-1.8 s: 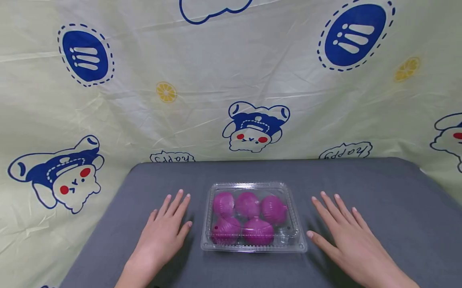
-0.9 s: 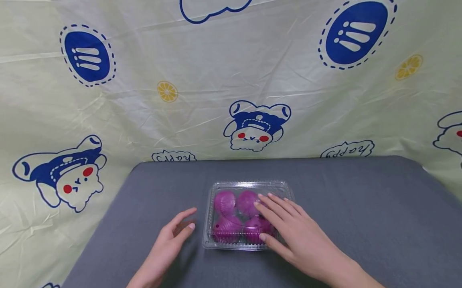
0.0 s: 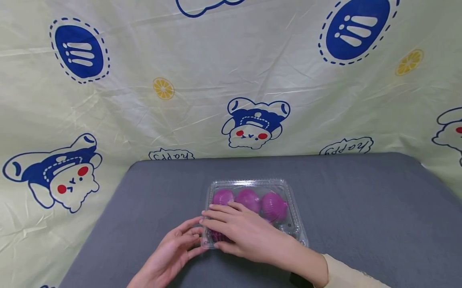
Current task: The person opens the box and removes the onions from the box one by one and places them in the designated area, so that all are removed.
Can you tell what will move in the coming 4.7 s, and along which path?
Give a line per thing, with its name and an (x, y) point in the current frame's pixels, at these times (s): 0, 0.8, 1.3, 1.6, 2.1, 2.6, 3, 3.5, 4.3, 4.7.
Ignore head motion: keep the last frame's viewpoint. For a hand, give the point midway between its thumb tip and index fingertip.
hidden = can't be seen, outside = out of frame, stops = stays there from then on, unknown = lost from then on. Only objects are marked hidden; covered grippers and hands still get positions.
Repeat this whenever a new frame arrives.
right hand: (216, 233) (211, 242) (214, 243) (214, 243) (212, 243) (212, 242) (213, 242) (209, 240) (222, 235) (246, 229)

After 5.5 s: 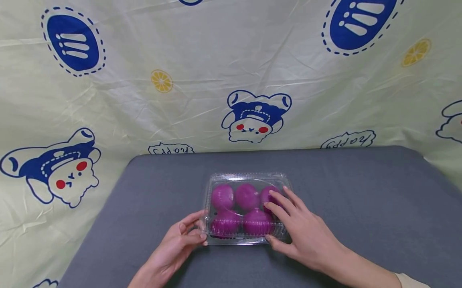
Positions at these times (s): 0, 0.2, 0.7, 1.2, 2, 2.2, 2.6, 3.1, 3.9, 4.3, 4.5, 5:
clear plastic clamshell box: (250, 208) (250, 209) (250, 209) (250, 209) (250, 208) (251, 208) (251, 206) (251, 199) (250, 194) (251, 197) stops
right hand: (271, 220) (270, 221) (270, 221) (275, 218) (282, 212) (286, 210) (291, 184) (297, 145) (287, 141) (285, 153) (285, 158) (285, 159)

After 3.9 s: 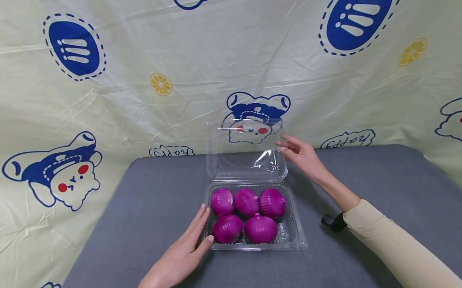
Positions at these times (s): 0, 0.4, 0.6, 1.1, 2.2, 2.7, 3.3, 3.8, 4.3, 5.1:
purple onion: (272, 202) (272, 202) (272, 202) (272, 202) (272, 202) (272, 202) (272, 202) (273, 202) (274, 196) (286, 193)
right hand: (287, 142) (285, 153) (284, 158) (285, 159) (283, 176) (280, 198) (279, 203) (278, 203) (278, 197) (289, 195)

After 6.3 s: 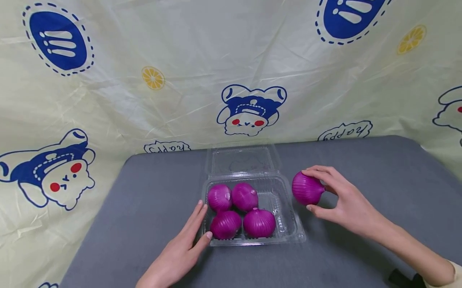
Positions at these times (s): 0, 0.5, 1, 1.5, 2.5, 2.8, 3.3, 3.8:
purple onion: (308, 188) (315, 189) stops
right hand: (311, 191) (318, 191) (321, 193) (321, 192) (321, 185) (321, 186) (327, 185) (315, 190)

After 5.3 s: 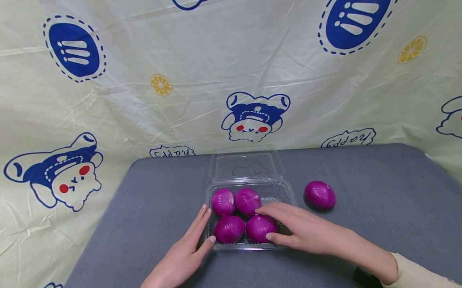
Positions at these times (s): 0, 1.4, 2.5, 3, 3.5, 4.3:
purple onion: (261, 229) (262, 224) (276, 226) (293, 221) (311, 218) (340, 214)
right hand: (268, 223) (266, 217) (283, 221) (301, 214) (317, 211) (345, 207)

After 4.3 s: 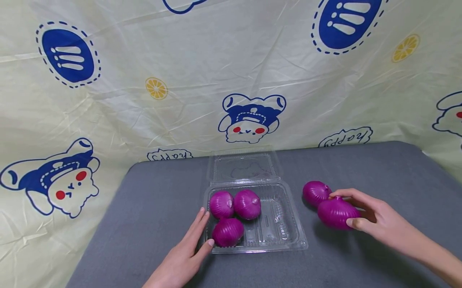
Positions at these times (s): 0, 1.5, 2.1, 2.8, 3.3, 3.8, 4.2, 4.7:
purple onion: (338, 214) (351, 194) stops
right hand: (343, 207) (351, 194) (350, 192) (354, 194) (356, 191) (335, 200) (317, 203) (293, 208)

